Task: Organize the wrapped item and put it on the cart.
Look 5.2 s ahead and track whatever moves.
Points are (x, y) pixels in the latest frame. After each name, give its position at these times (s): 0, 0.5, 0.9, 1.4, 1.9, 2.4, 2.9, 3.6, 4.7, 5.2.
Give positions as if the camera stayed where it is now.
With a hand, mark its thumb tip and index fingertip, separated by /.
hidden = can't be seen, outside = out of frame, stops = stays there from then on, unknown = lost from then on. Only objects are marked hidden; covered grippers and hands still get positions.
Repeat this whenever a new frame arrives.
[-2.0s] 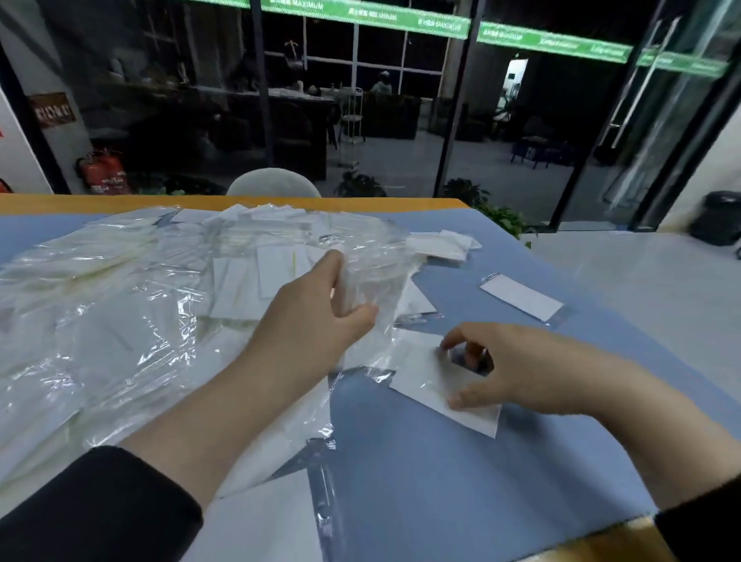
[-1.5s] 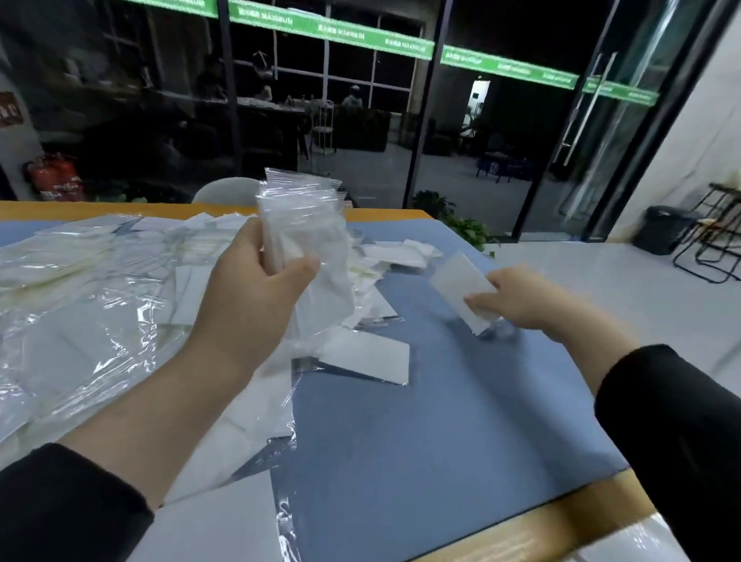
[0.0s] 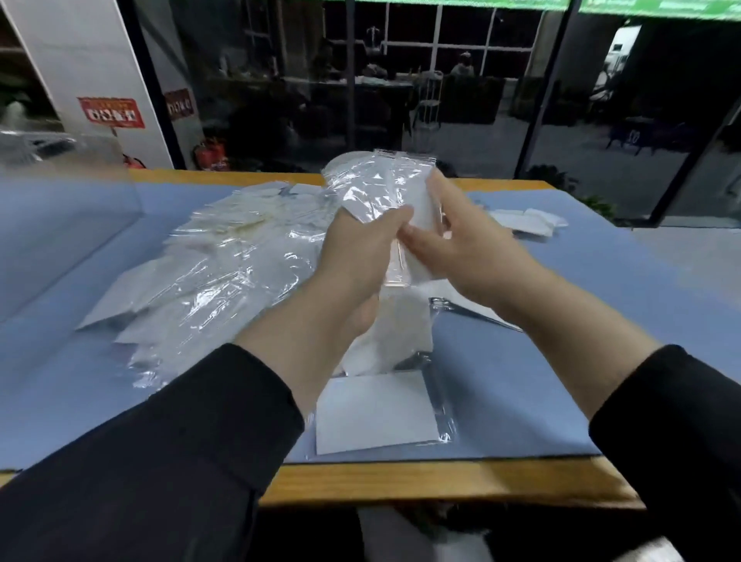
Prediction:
stack of wrapped white packets: (382, 209) (301, 246) (299, 242) (382, 179) (550, 246) (586, 323) (585, 331) (583, 240) (375, 212) (377, 215)
wrapped white packet: (380, 410) (378, 404) (446, 278) (406, 186) hidden hidden hidden hidden hidden hidden
left hand: (414, 206)/(403, 201) (321, 255)/(300, 230) (317, 240)/(303, 221) (375, 151)/(394, 166) (489, 133)/(493, 147) (562, 233)/(535, 290) (534, 264)/(557, 254) (567, 224)/(512, 228) (384, 191)/(363, 202) (386, 193)/(377, 189)
right hand: (399, 221)/(404, 190) (391, 441)/(390, 360) (467, 296)/(496, 322) (414, 200)/(424, 170) (578, 273)/(567, 238) (602, 332)/(621, 284) (600, 340)/(611, 287) (597, 268)/(607, 243) (439, 236)/(451, 215) (452, 212)/(449, 231)

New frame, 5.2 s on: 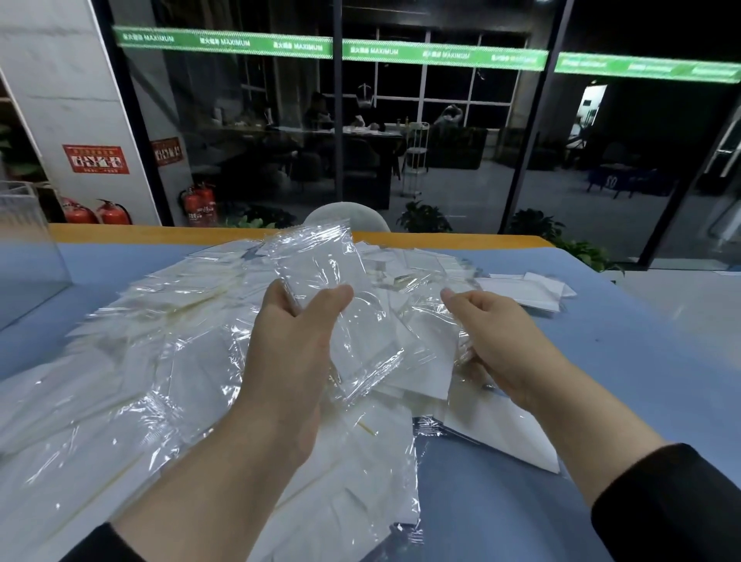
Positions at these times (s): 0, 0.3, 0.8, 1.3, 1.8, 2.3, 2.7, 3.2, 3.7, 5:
stack of wrapped white packets: (339, 311) (340, 309) (335, 306) (326, 300) (325, 296) (306, 296) (299, 290) (347, 307) (627, 415) (738, 558)
small bunch of wrapped white packets: (426, 342) (437, 348) (437, 345) (460, 281) (393, 333) (357, 323) (389, 281) (372, 313) hidden hidden
left hand: (351, 283)/(340, 276) (350, 283)/(338, 278) (345, 277)/(334, 274) (344, 271)/(326, 275) (364, 277)/(359, 281) (325, 266)/(332, 264) (315, 255)/(322, 256) (376, 282)/(367, 267) (503, 245)/(506, 265) (663, 437)/(678, 438)
right hand: (440, 294)/(438, 314) (456, 309)/(452, 319) (434, 301)/(436, 299) (481, 247)/(469, 247) (400, 284)/(416, 320) (344, 365)/(373, 279) (404, 291)/(389, 324) (374, 326)/(364, 286) (663, 464)/(637, 397) outside

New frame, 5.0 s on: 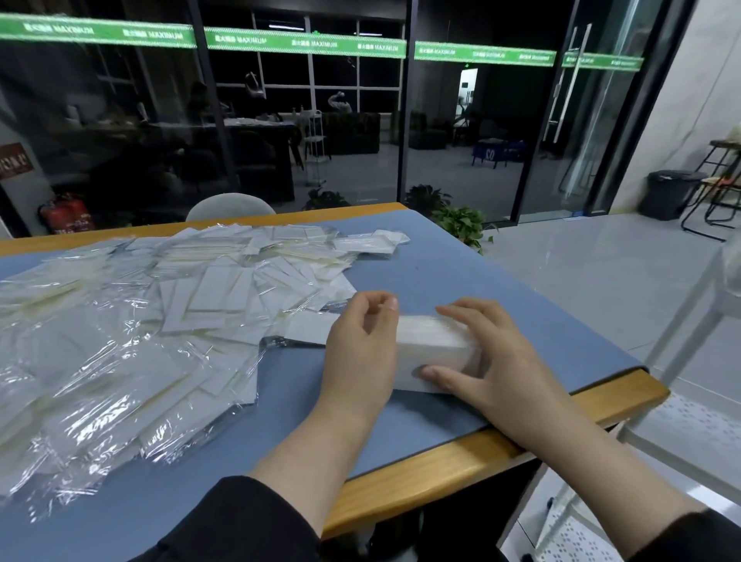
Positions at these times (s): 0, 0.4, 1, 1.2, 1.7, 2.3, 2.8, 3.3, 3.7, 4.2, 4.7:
stack of wrapped white packets: (426, 351) (434, 357) (433, 358) (430, 349) (509, 312) outside outside outside outside outside outside
left hand: (390, 298)/(397, 296) (392, 306)/(396, 292) (386, 299)/(409, 306) (375, 283)/(398, 284) (485, 326)/(470, 289) outside outside outside outside outside outside
right hand: (425, 373)/(434, 307) (442, 370)/(448, 314) (455, 372)/(443, 316) (464, 363)/(447, 320) (552, 333)/(547, 271) outside outside outside outside outside outside

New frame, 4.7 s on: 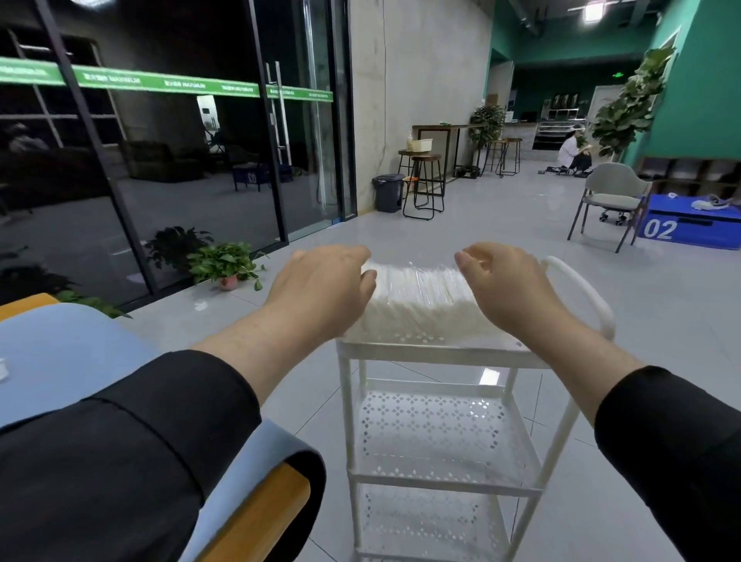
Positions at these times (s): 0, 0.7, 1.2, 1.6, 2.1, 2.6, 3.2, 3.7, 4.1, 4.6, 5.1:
right hand: (460, 250)/(457, 257) outside unknown

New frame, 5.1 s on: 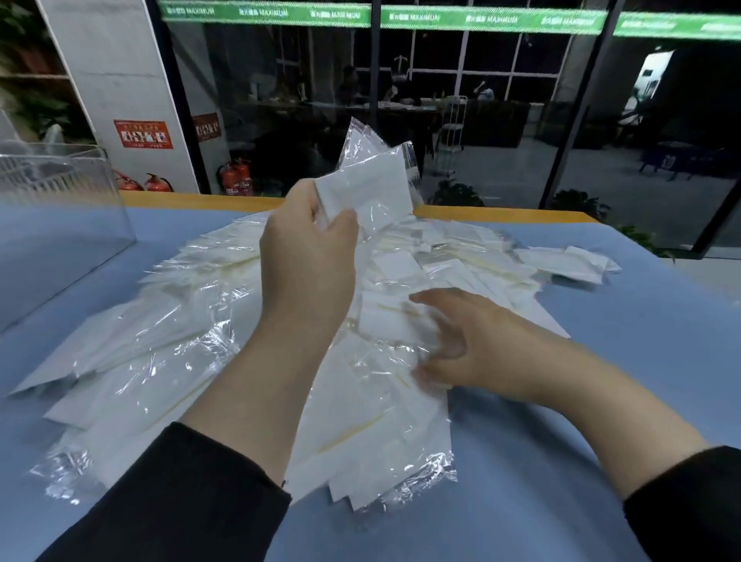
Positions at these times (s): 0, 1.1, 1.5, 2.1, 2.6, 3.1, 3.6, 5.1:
bundle of wrapped napkin packets: (361, 185) (449, 292) (472, 320) (476, 292) (455, 291) (448, 290) (450, 295) (467, 241)
wrapped napkin packet with toothpick: (399, 322) (501, 252) (477, 315) hidden hidden hidden hidden hidden
left hand: (345, 209)/(341, 203) (450, 272)/(457, 260) (462, 235)/(451, 254) (445, 240)/(450, 253) (469, 238)/(412, 288) (415, 233)/(406, 288) (429, 224)/(406, 273) (445, 248)/(407, 224)
right hand: (413, 366)/(407, 291) (487, 275)/(499, 230) (461, 302)/(460, 274) (462, 298)/(467, 286) (427, 317)/(440, 277) (433, 321)/(460, 256) (436, 325)/(460, 279) (493, 261)/(500, 248)

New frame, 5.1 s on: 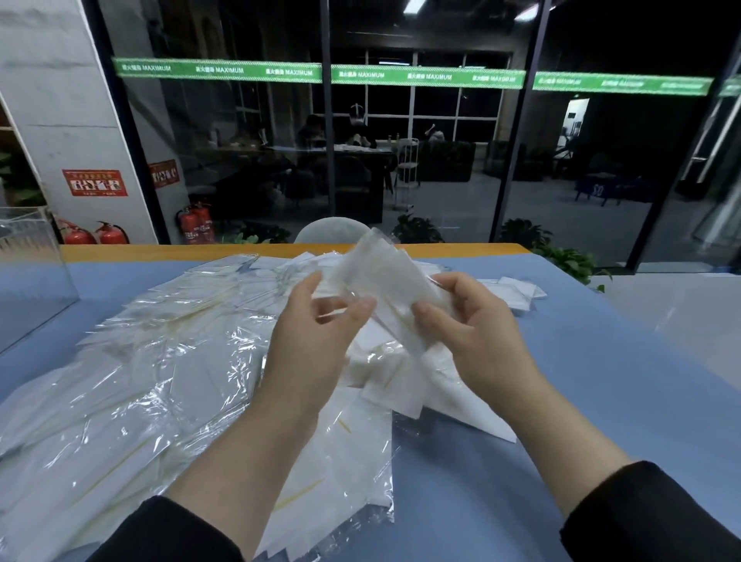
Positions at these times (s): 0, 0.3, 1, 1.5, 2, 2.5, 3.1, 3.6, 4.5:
bundle of wrapped napkin packets: (391, 287) (313, 284) (344, 317) (346, 322) (330, 314) (344, 325) (347, 333) (341, 327) (349, 324)
few wrapped napkin packets: (513, 292) (513, 292) (478, 291) (480, 276) (439, 237) (385, 258) (399, 264) (445, 228) (345, 309)
left hand: (372, 295)/(341, 273) (320, 266)/(317, 278) (342, 296)/(378, 293) (342, 299)/(363, 301) (334, 285)/(334, 277) (361, 292)/(359, 286) (351, 290)/(341, 283) (331, 284)/(321, 279) (340, 285)/(337, 287)
right hand: (417, 303)/(421, 291) (430, 283)/(430, 277) (481, 305)/(488, 279) (520, 289)/(507, 294) (450, 251)/(448, 247) (399, 276)/(393, 289) (432, 252)/(434, 251) (486, 229)/(474, 246) (400, 292)/(387, 308)

